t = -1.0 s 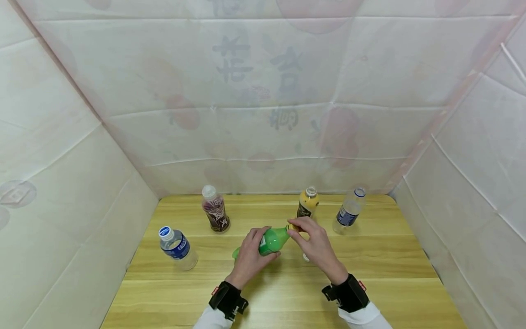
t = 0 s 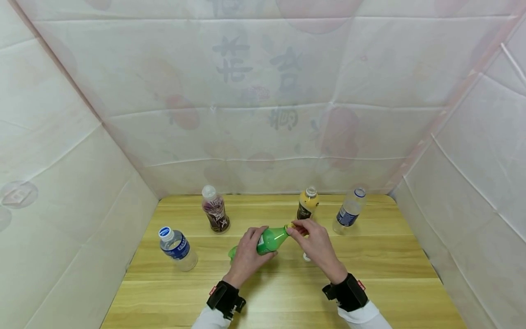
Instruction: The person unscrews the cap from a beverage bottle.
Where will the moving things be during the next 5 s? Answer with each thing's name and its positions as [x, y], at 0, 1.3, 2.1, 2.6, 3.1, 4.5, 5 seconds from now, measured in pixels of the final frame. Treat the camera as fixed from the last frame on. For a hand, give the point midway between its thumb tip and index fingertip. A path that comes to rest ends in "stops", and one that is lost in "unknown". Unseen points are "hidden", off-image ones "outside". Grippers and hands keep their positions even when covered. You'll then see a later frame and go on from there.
yellow bottle cap: [290, 228] [293, 228] [292, 228] [292, 228] [294, 228] [299, 232] [297, 247]
right hand: [287, 230] [287, 227] [287, 230] [287, 232] [287, 227] [295, 236] [291, 251]

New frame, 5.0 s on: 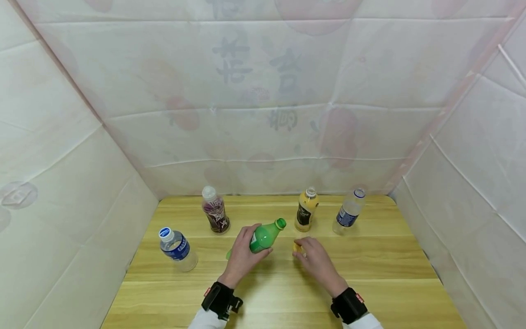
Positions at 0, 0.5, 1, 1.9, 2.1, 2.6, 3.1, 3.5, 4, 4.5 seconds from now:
green plastic soda bottle: [256, 241] [256, 242] [255, 242] [256, 242] [257, 243] [264, 243] [265, 243] [274, 230] [278, 218] [277, 215]
yellow bottle cap: [297, 248] [292, 256] [290, 259] stops
left hand: [262, 239] [263, 240] [263, 241] [262, 240] [263, 241] [270, 243] [271, 242] [259, 242] [243, 251] [238, 253]
right hand: [291, 252] [286, 260] [286, 263] [282, 251] [283, 240] [276, 236] [274, 235] [282, 220] [277, 208] [272, 205]

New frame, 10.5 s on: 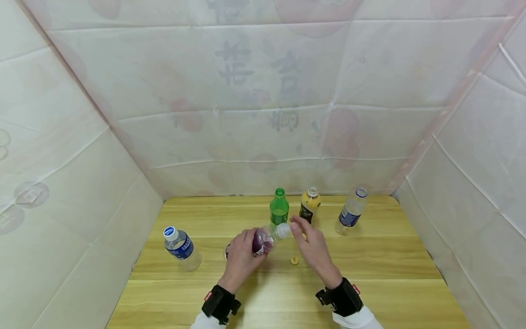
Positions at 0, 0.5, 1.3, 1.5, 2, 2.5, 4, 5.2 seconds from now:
left hand: [258, 246] [261, 249] [263, 251] stops
right hand: [290, 222] [281, 230] [280, 236] [281, 237] [281, 237] [280, 237] [278, 239] [282, 226]

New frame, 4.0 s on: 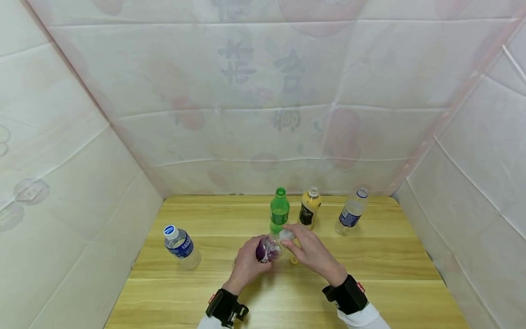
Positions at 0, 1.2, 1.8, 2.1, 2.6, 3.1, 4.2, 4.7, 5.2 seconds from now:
right hand: [279, 238] [282, 226] [279, 234] stops

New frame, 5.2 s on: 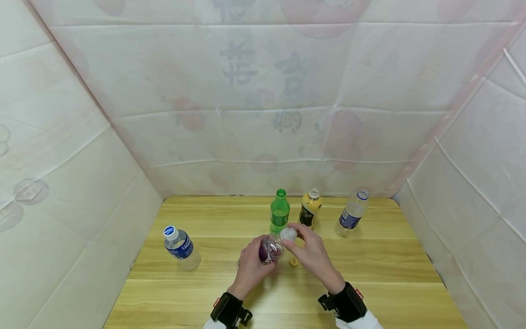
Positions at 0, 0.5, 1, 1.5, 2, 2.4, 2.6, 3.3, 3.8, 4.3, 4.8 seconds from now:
clear bottle with purple label: [267, 250] [267, 251] [267, 251] [268, 250] [268, 250] [268, 250] [268, 250] [263, 249] [253, 244] stops
translucent white bottle cap: [288, 235] [288, 235] [287, 235] [289, 235] [289, 234] [288, 234] [288, 234] [288, 233] [290, 237] [285, 246] [280, 253]
left hand: [268, 251] [268, 252] [268, 252] [268, 251] [268, 251] [268, 251] [268, 251] [262, 251] [253, 246] stops
right hand: [282, 236] [281, 236] [283, 231] [281, 237] [281, 235] [282, 235] [282, 232] [282, 235] [285, 241] [279, 250] [274, 257]

